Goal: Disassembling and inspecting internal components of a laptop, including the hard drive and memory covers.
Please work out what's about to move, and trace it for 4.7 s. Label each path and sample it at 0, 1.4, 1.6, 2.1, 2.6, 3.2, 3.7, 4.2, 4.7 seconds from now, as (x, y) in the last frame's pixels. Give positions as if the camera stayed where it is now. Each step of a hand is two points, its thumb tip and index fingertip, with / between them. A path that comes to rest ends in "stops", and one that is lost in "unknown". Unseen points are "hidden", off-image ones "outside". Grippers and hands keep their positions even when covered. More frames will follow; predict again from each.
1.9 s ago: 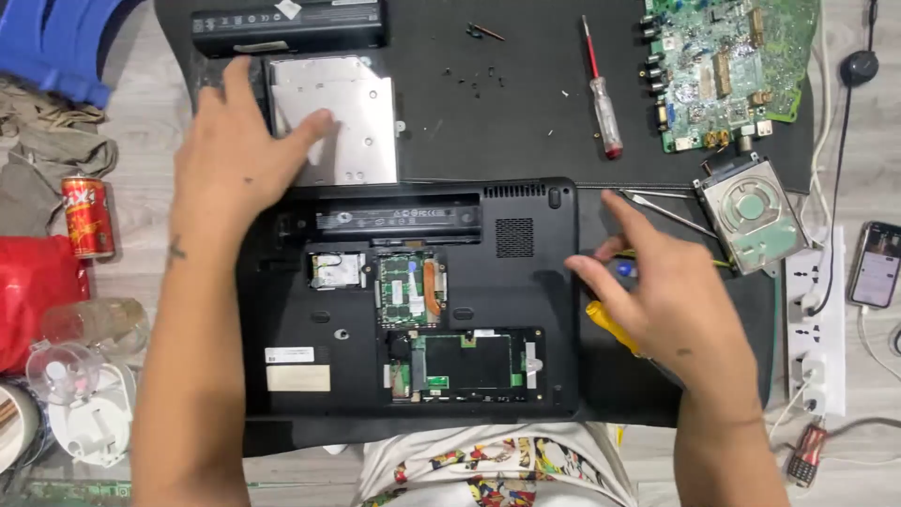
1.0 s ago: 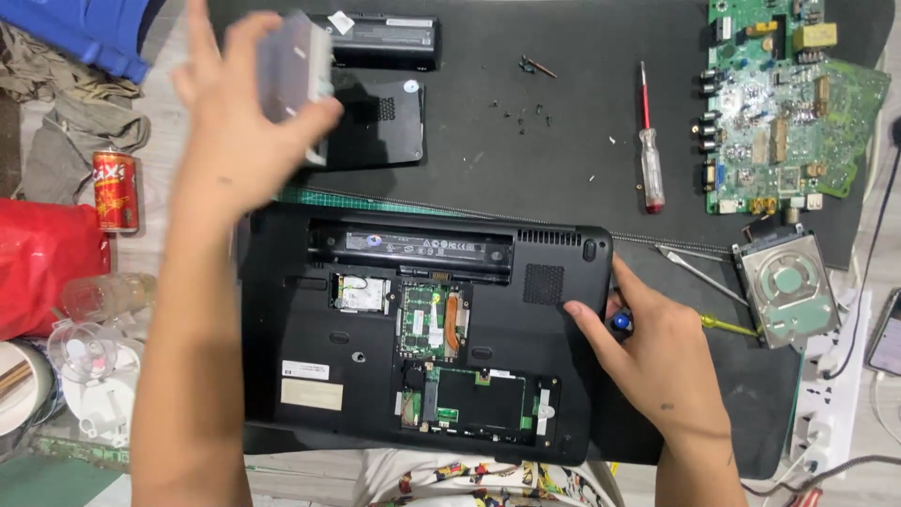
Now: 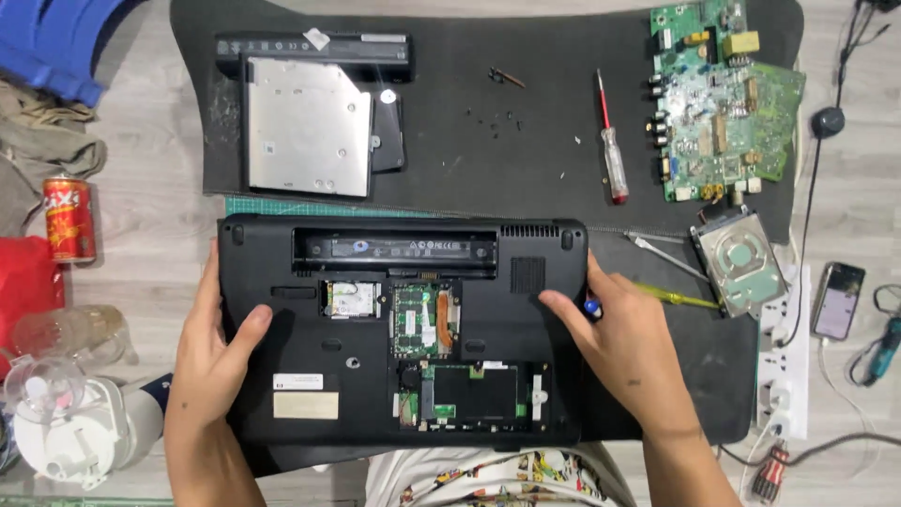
black laptop: (401, 331) (232, 424) (373, 350) (421, 323) (424, 321) (421, 309) (416, 316) stops
black precision screwdriver with blue cap: (591, 306) outside (606, 380) (611, 332) (598, 326) (593, 329) (605, 344) (602, 365) (632, 352)
left hand: (264, 313)/(230, 242) (70, 396)/(68, 393) (160, 361)/(148, 343) (237, 309)/(219, 271) (246, 303)/(224, 258) (250, 272)/(217, 237) (287, 322)/(271, 284) (350, 338)/(328, 306) (347, 340)/(324, 304)
right hand: (550, 301)/(576, 248) outside/(464, 415) (566, 361)/(588, 302) (574, 314)/(603, 260) (566, 298)/(613, 263) (561, 297)/(616, 262) (569, 321)/(591, 281) (561, 341)/(565, 302) (611, 351)/(603, 301)

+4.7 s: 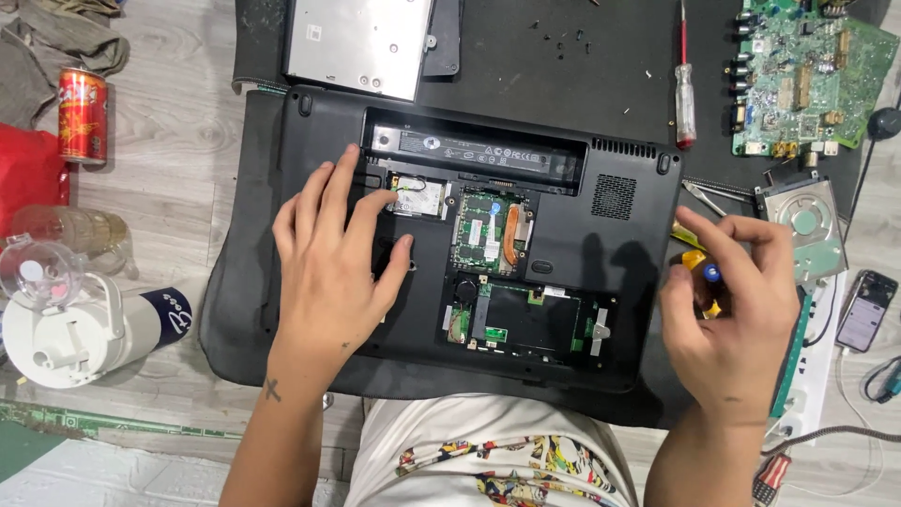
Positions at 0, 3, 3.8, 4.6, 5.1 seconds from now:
black precision screwdriver with blue cap: (708, 273) (785, 107) (752, 177) (744, 176) (757, 213)
left hand: (404, 241)/(388, 196) (581, 28)/(584, 4) (605, 202)/(629, 159) (604, 185)/(617, 153) (615, 197)/(623, 166)
right hand: (682, 276)/(683, 219) (802, 87)/(835, 63) (793, 195)/(799, 168) (784, 195)/(801, 167) (729, 209)/(820, 211)

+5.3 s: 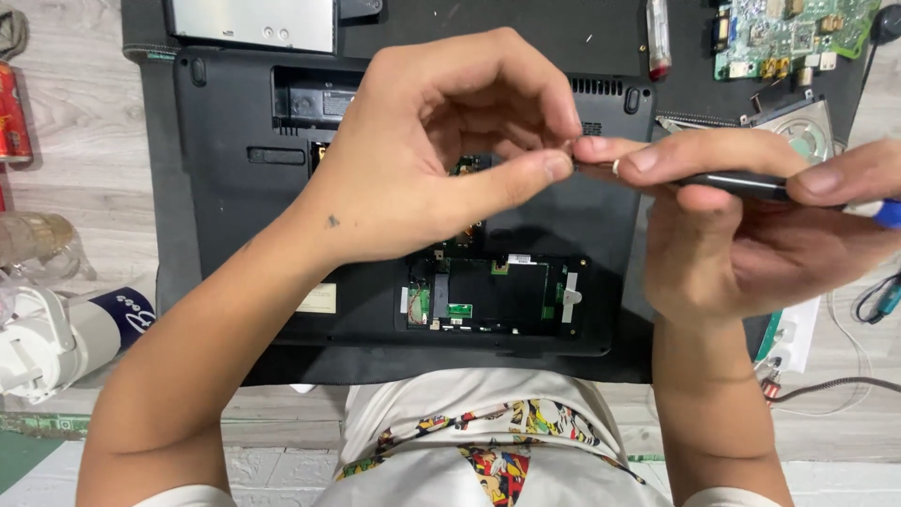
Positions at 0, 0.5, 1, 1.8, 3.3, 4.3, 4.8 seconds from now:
black precision screwdriver with blue cap: (739, 184) (642, 283) (606, 290) (592, 288) (584, 299) (542, 288) (471, 322)
left hand: (550, 175)/(559, 136) (519, 274)/(525, 263) (499, 279)/(506, 261) (498, 275)/(502, 260) (493, 275)/(501, 268) (493, 263)/(496, 249) (433, 326)/(433, 313)
right hand: (708, 197)/(827, 163) (630, 285)/(700, 280) (580, 285)/(655, 289) (570, 280)/(638, 287) (553, 292)/(617, 301) (522, 279)/(535, 288) (455, 327)/(460, 313)

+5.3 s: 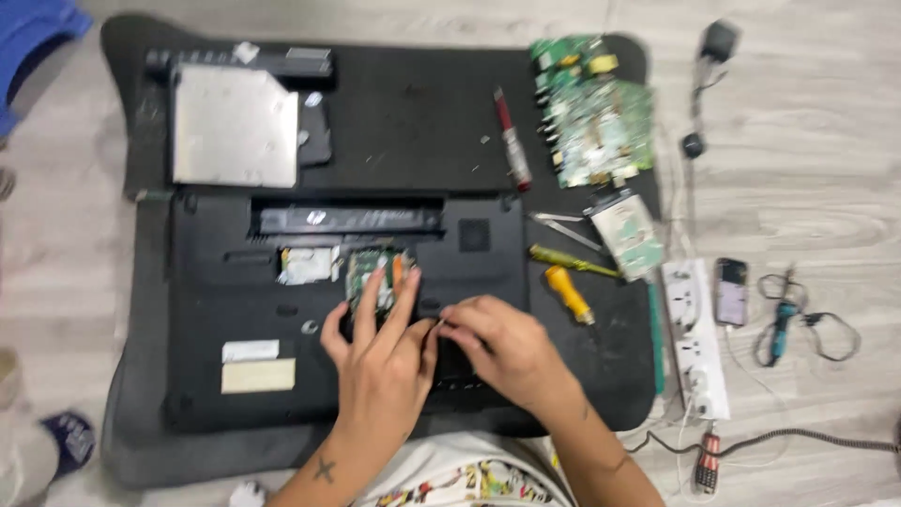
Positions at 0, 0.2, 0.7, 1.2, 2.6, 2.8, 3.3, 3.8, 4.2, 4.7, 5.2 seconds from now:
black precision screwdriver with blue cap: (445, 325) (478, 297) hidden hidden hidden (473, 280) (477, 282) hidden hidden hidden (477, 279)
left hand: (430, 338)/(426, 327) (463, 309)/(458, 301) (459, 296)/(452, 288) (466, 286)/(464, 274) (471, 284)/(466, 272) (466, 289)/(464, 272) (472, 285)/(472, 262) (466, 288)/(469, 266) (466, 288)/(469, 264) (470, 288)/(468, 277) (469, 285)/(464, 273)
right hand: (450, 333)/(447, 312) (492, 306)/(485, 285) (493, 300)/(472, 280) (492, 298)/(477, 281) (476, 297)/(473, 296) (469, 302)/(478, 285) (482, 296)/(468, 294) (493, 296)/(479, 293) (491, 294)/(471, 291) (484, 296)/(470, 298) (479, 286)/(490, 284)

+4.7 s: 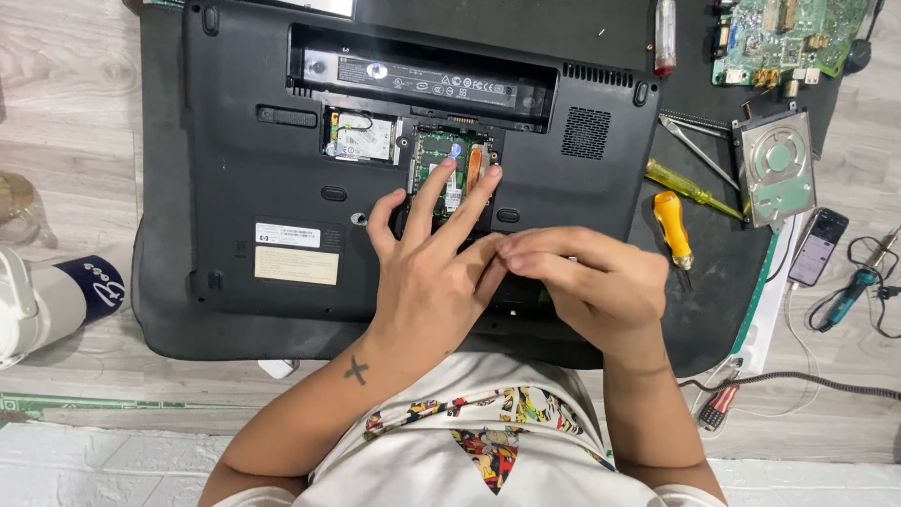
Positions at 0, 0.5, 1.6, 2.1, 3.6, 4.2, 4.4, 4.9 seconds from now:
black precision screwdriver with blue cap: hidden (521, 244) (524, 245) (528, 244) (526, 240) (541, 244) stops
left hand: (503, 255)/(501, 244) (500, 252)/(497, 239) (485, 257)/(484, 241) (483, 254)/(483, 242) (502, 242)/(501, 228) (502, 242)/(493, 246) stops
right hand: (526, 263)/(515, 264) (520, 252)/(537, 249) (540, 256)/(535, 257) (541, 250)/(550, 253) (538, 248)/(530, 235) (550, 242)/(571, 240) (550, 239)/(570, 237) (555, 234)/(575, 233)

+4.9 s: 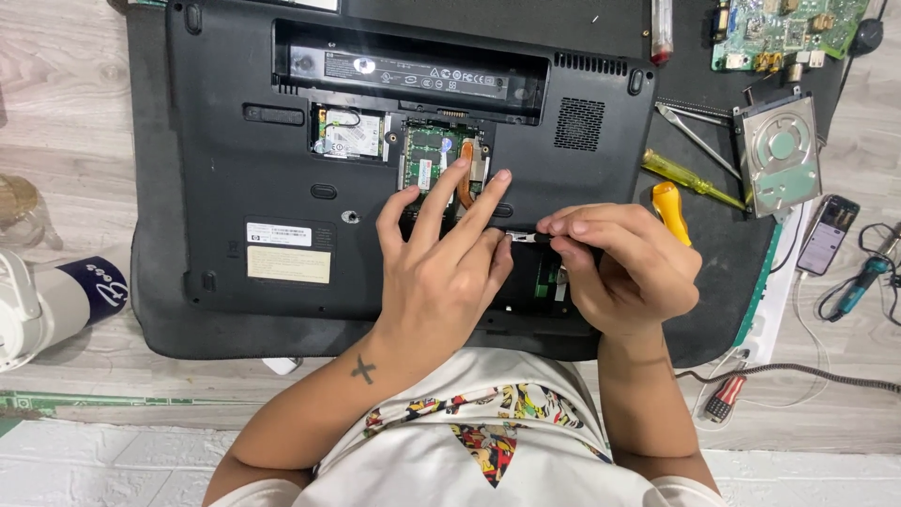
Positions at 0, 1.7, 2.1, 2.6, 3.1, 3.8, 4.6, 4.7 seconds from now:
black precision screwdriver with blue cap: (542, 239) hidden hidden (600, 298) (594, 291) (585, 282) stops
hard drive in metal caddy: (779, 154) (804, 160) (593, 256) (528, 319) (487, 275) (506, 269) stops
right hand: (554, 231)/(574, 229) (748, 216)/(820, 197) (600, 326)/(636, 271) (567, 324)/(561, 306) (482, 320)/(512, 239) (521, 317)/(514, 279) stops

